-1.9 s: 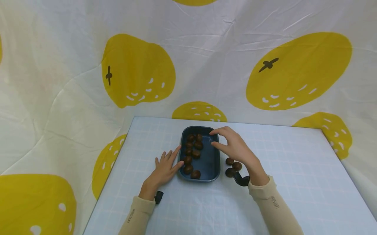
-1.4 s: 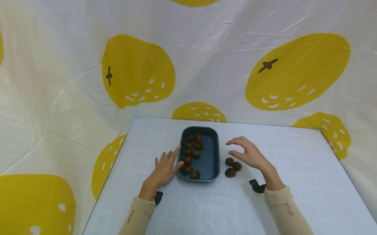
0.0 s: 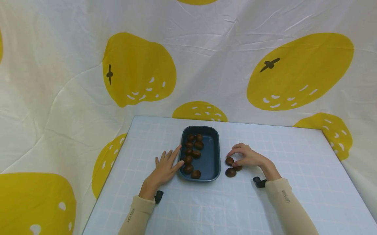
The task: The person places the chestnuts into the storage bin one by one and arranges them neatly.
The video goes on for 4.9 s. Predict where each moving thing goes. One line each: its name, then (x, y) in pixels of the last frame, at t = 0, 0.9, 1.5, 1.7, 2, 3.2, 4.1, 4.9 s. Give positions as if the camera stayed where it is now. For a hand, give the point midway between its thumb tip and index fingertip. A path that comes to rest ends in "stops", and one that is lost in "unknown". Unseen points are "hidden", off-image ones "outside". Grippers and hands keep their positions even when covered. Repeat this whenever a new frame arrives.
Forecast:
brown chestnut: (230, 161) (228, 156) (226, 148) (222, 145) (211, 140) (194, 157) stops
right hand: (231, 163) (229, 158) (226, 149) (222, 146) (211, 142) (193, 159) (194, 158) (213, 148)

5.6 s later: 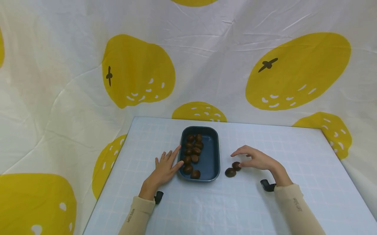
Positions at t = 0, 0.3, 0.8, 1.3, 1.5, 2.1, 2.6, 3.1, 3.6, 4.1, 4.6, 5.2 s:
brown chestnut: (236, 166) (236, 166) (236, 165) (237, 166) (237, 164) (231, 156) (215, 149) (198, 147) (192, 152) (193, 162) (193, 163) (198, 160)
right hand: (236, 162) (237, 167) (237, 169) (237, 169) (237, 168) (230, 160) (214, 153) (196, 150) (190, 156) (192, 167) (193, 168) (192, 159)

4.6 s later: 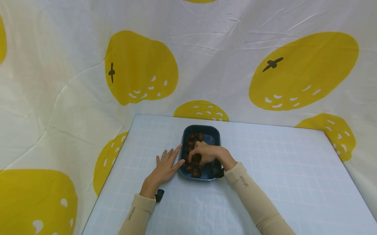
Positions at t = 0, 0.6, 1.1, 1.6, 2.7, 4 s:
brown chestnut: (195, 162) (200, 160) (205, 157) stops
brown chestnut: (232, 172) (232, 172) (232, 172) (232, 172) (232, 172) (221, 156)
right hand: (194, 167) (194, 158) (211, 152) (230, 161) (233, 175) (221, 159)

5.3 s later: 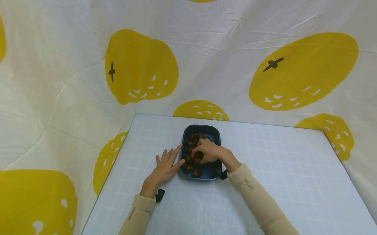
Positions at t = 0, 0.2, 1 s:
right hand: (195, 163) (197, 166) (193, 155)

